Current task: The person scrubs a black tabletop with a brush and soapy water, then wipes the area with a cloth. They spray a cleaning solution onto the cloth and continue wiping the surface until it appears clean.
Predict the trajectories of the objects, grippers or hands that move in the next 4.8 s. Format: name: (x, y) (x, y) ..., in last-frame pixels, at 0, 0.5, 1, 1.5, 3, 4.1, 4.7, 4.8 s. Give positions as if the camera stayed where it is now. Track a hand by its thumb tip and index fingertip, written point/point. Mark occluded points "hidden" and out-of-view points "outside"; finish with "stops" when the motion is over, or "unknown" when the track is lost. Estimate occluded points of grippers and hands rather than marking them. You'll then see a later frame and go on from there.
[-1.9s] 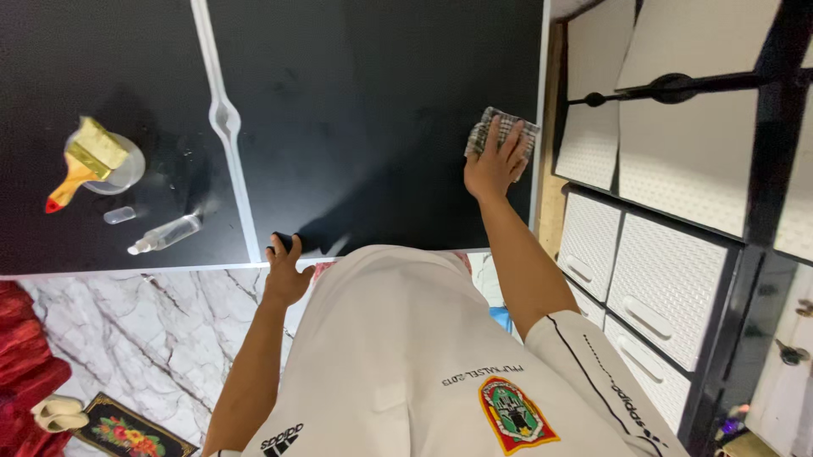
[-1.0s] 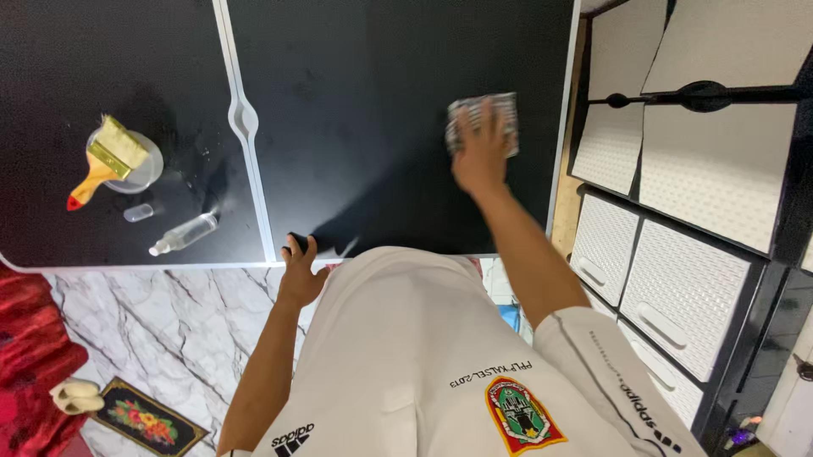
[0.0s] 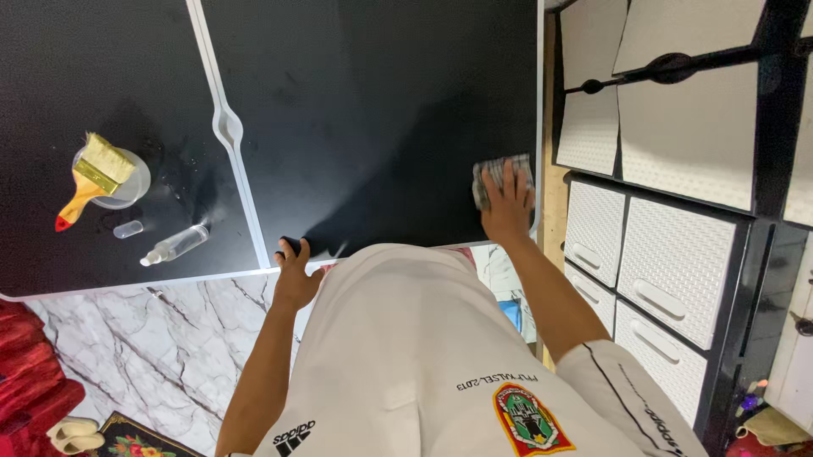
checkered cloth: (503, 182) (506, 197) (508, 168) (492, 161) (470, 141) (420, 122) (409, 138) (407, 180)
left hand: (323, 270)/(304, 240) (320, 273)/(303, 242) (322, 266)/(304, 242) (328, 266)/(296, 239) (351, 277)/(319, 250) stops
right hand: (484, 207)/(482, 170) (481, 217)/(489, 182) (488, 190)/(502, 150) (473, 189)/(483, 143) (471, 176)/(452, 142) (418, 150)/(400, 126) (408, 165)/(392, 147) (411, 203)/(393, 190)

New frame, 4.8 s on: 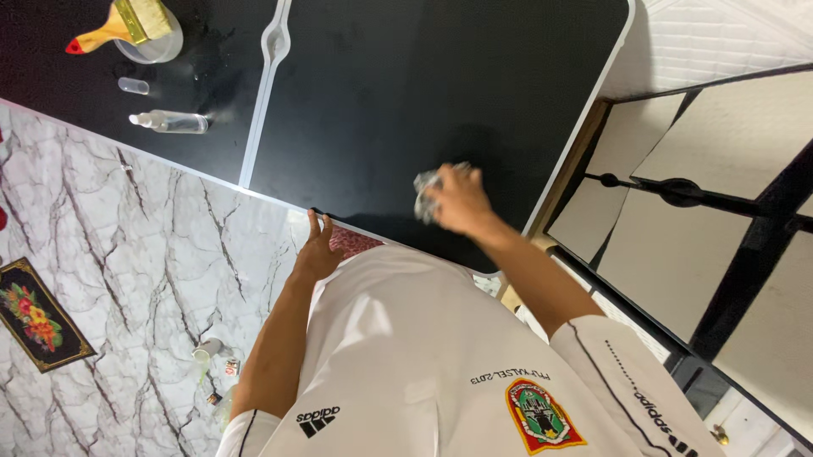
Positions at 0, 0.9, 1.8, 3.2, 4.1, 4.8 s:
checkered cloth: (442, 193) (476, 143) (436, 197) (543, 172) (504, 169) (452, 173)
right hand: (435, 214)/(426, 195) (465, 158)/(454, 146) (439, 220)/(419, 210) (528, 195)/(522, 171) (478, 192)/(491, 154) (436, 200)/(433, 163)

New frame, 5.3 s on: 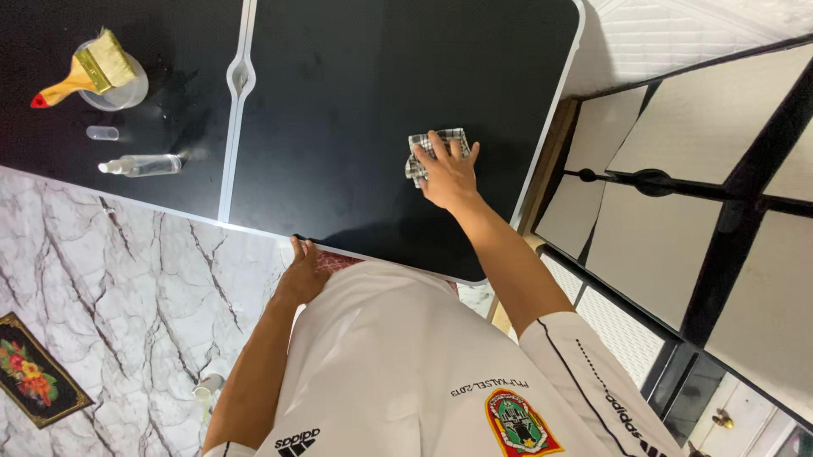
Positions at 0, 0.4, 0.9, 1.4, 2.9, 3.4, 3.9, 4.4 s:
checkered cloth: (437, 155) (423, 186) (424, 255) (507, 235) (479, 255) (426, 235) (442, 170) (433, 249)
left hand: (327, 270)/(307, 239) (328, 268)/(306, 240) (327, 269)/(307, 244) (319, 274)/(298, 247) (295, 258)/(264, 227) (295, 264)/(269, 224) (290, 269)/(264, 229) (290, 268)/(263, 228)
right hand: (421, 183)/(415, 147) (410, 220)/(395, 190) (417, 284)/(403, 258) (488, 252)/(488, 226) (445, 267)/(465, 237) (403, 259)/(399, 229) (417, 191)/(418, 157) (404, 270)/(410, 237)

